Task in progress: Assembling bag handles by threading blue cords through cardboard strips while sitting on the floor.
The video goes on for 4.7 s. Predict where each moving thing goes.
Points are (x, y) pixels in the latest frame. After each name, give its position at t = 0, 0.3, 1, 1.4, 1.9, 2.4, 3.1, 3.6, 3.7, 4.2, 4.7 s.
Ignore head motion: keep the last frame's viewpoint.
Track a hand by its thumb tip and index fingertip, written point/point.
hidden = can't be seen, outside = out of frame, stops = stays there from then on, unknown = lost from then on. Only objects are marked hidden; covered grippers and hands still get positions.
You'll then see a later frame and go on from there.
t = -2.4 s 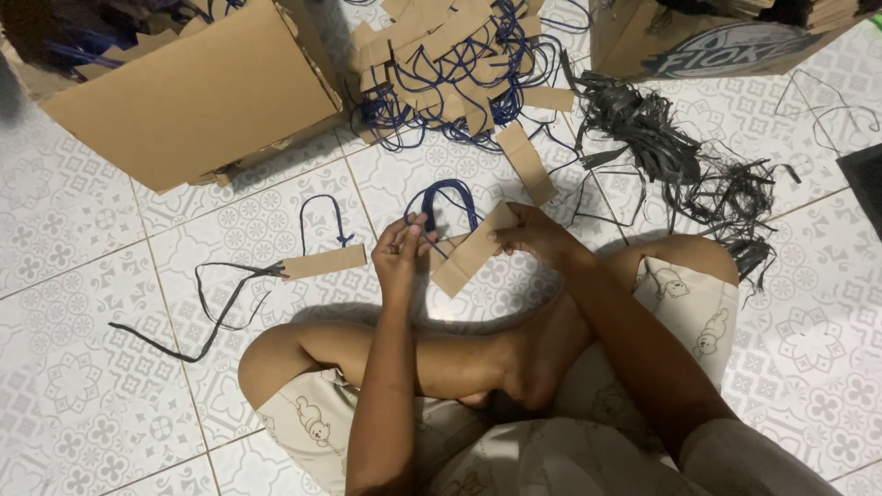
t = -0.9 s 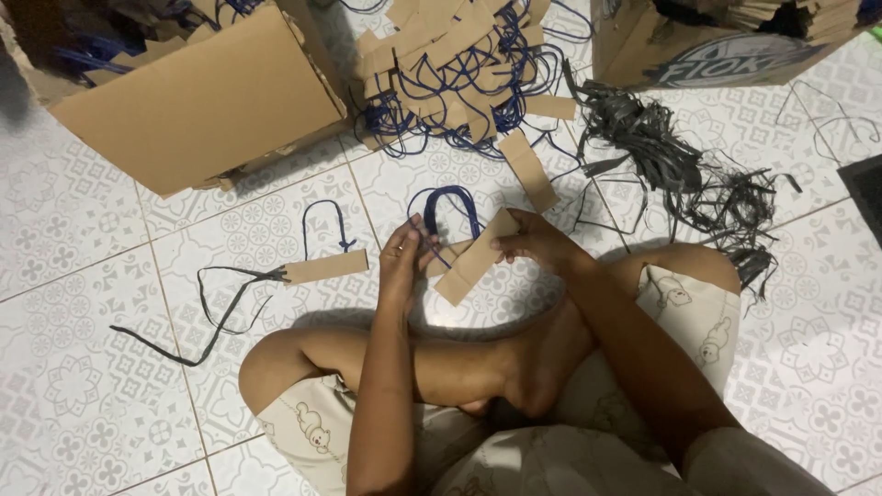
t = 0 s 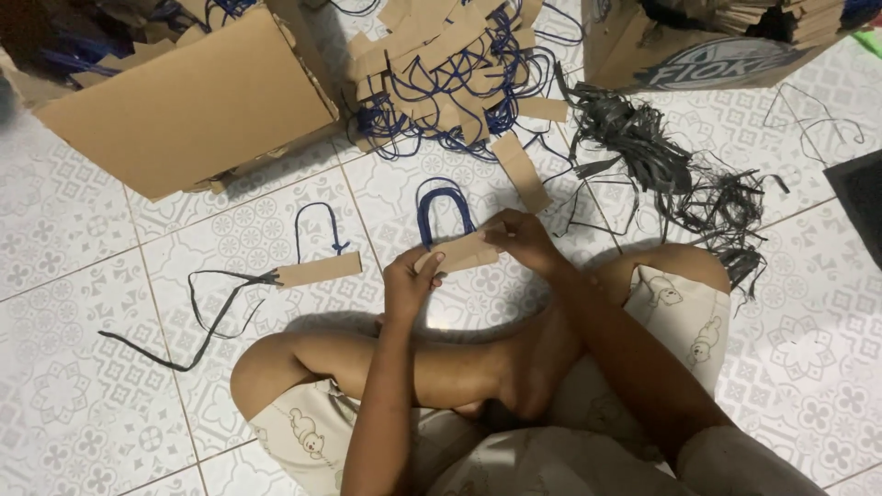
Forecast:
left hand: (440, 257)/(437, 255) (443, 260)/(441, 260) (436, 259)/(420, 254) (439, 259)/(414, 253) (463, 273)/(455, 233) (464, 276)/(460, 237) (463, 267)/(466, 235) (466, 270)/(471, 241) (468, 266)/(472, 238) (493, 288)/(466, 229) (445, 256)/(444, 242)
right hand: (485, 235)/(485, 226) (481, 239)/(481, 235) (481, 246)/(482, 240) (482, 246)/(481, 241) (484, 249)/(480, 238) (496, 272)/(486, 238) (485, 256)/(483, 228) (431, 201)/(434, 202) (445, 208)/(443, 205) (454, 209)/(474, 194) (464, 209)/(469, 202)

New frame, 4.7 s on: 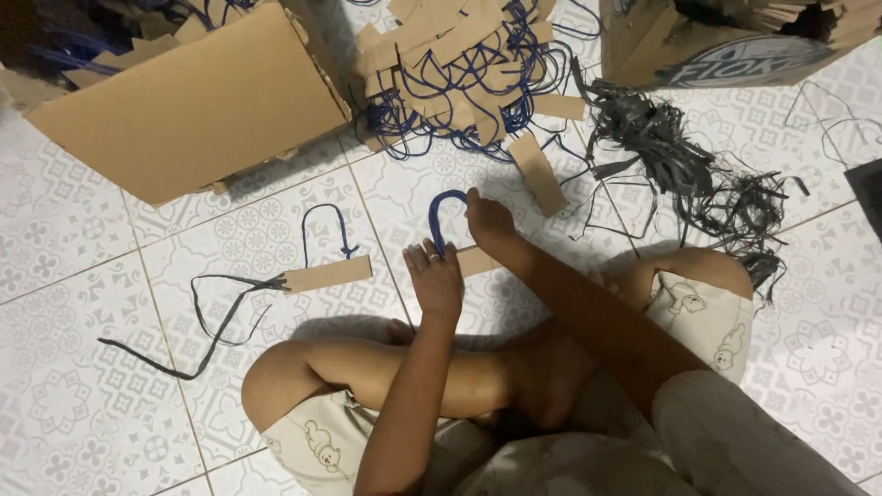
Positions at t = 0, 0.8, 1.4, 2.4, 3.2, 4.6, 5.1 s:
cardboard strip with blue cord handle: (537, 174) (537, 174) (537, 174) (537, 177) (444, 258) stops
left hand: (449, 262)/(449, 246) (440, 279)/(448, 246) (422, 255)/(397, 251) (461, 299)/(416, 244) (439, 243)/(436, 226) (443, 244)/(437, 236) (438, 246)/(430, 231)
right hand: (469, 212)/(474, 204) (509, 266)/(491, 233) (497, 239)/(500, 234) (508, 211)/(516, 203) (479, 277)/(471, 272) (478, 180)/(474, 178) (460, 255)/(464, 247)

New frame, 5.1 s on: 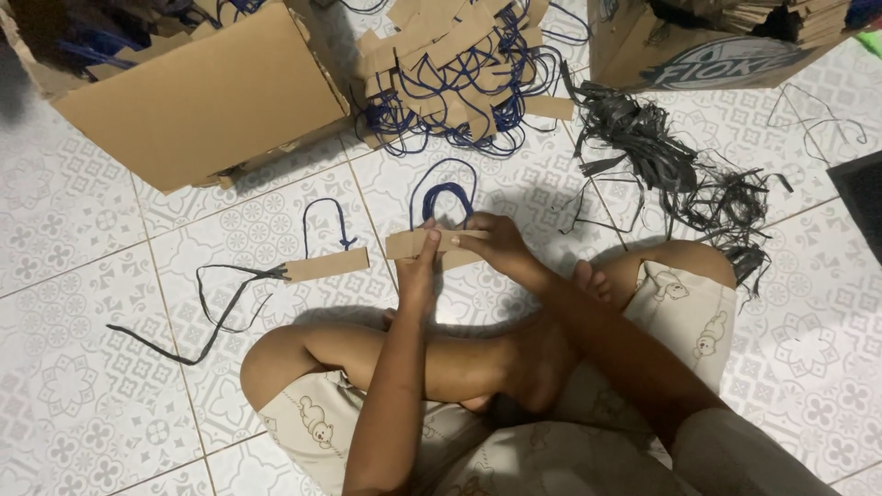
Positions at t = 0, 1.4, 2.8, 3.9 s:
cardboard strip with blue cord handle: (436, 244) (449, 247) (444, 251) (458, 255)
left hand: (435, 232)/(428, 221) (461, 246)/(452, 241) (434, 232)/(430, 236) (479, 275)/(466, 235)
right hand: (456, 243)/(461, 237) (462, 244)/(468, 234) (467, 248)/(467, 242) (482, 249)/(482, 238)

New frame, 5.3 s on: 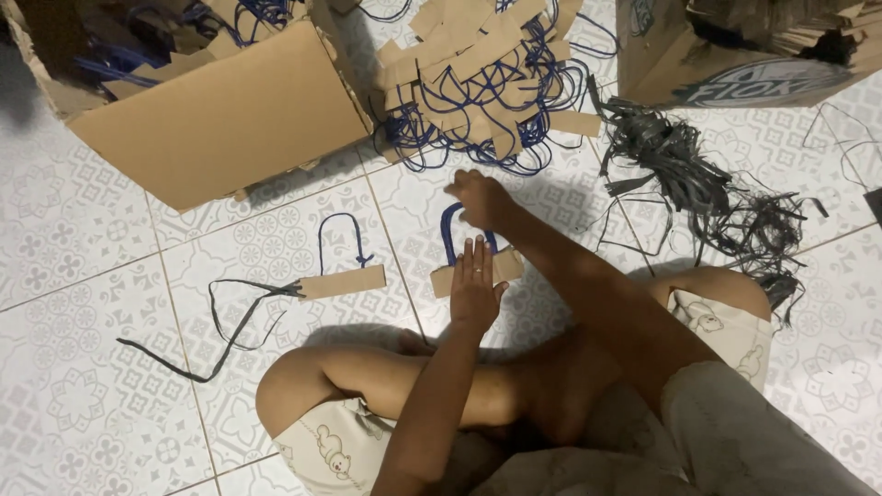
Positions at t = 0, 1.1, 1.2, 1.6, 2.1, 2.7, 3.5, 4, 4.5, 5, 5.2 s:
left hand: (508, 284)/(486, 246) (506, 283)/(485, 243) (506, 282)/(485, 244) (504, 288)/(463, 233) (492, 280)/(453, 242) stops
right hand: (463, 217)/(451, 194) (473, 227)/(482, 207) (474, 222)/(482, 206) (502, 214)/(507, 201) (487, 233)/(487, 228) (485, 225)/(492, 222) (463, 197)/(465, 203) (461, 195)/(465, 198) (446, 205)/(453, 211) (453, 205)/(455, 212) (458, 214)/(454, 182)

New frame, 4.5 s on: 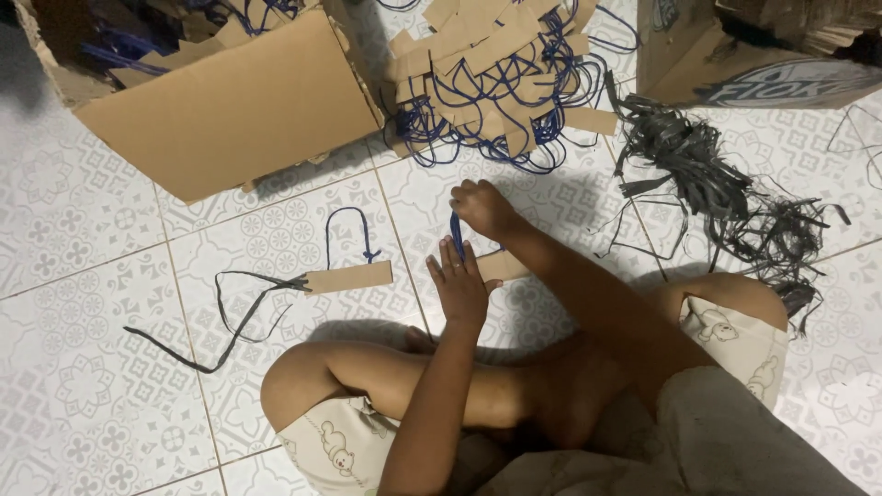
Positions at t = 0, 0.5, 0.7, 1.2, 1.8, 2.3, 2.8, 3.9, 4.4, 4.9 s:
left hand: (501, 281)/(464, 244) (500, 282)/(464, 246) (504, 284)/(467, 242) (512, 280)/(497, 238) (507, 287)/(490, 238) (460, 298)/(444, 250) (462, 262)/(426, 258) (451, 284)/(444, 253) (493, 286)/(450, 233) (530, 268)/(512, 228)
right hand: (456, 203)/(463, 210) (463, 203)/(464, 210) (468, 213)/(465, 180) (491, 213)/(498, 201) (497, 210)/(501, 189) (524, 282)/(513, 243) (530, 224)/(536, 234) (520, 268)/(507, 240) (521, 235)/(530, 209) (545, 130)/(538, 117)

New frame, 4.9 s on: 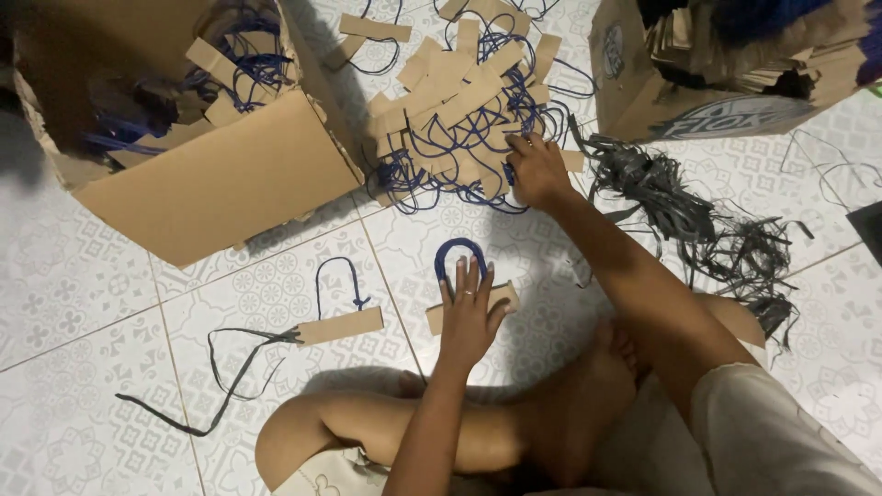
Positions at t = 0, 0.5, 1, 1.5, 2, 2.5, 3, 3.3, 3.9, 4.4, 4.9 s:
cardboard strip with blue cord handle: hidden (481, 129) (455, 257) (423, 281) (443, 290) (444, 287) (463, 256) (469, 271) (479, 289) (474, 306) (471, 308)
left hand: (511, 304)/(491, 267) (481, 278)/(456, 248) (463, 295)/(433, 261) (436, 296)/(430, 282) (455, 298)/(442, 283) (450, 296)/(438, 287) (469, 301)/(462, 286) (453, 294)/(457, 295) (445, 295)/(446, 295) (460, 314)/(449, 304) (448, 315)/(436, 299)
right hand: (517, 173)/(509, 161) (526, 165)/(524, 148) (540, 241)/(527, 220) (486, 304)/(499, 282) (487, 288)/(480, 284) (479, 295)/(475, 290) (467, 308)/(464, 301) (488, 288)/(508, 268) (506, 280)/(508, 269) (505, 292)/(503, 287) (491, 302)/(488, 283)

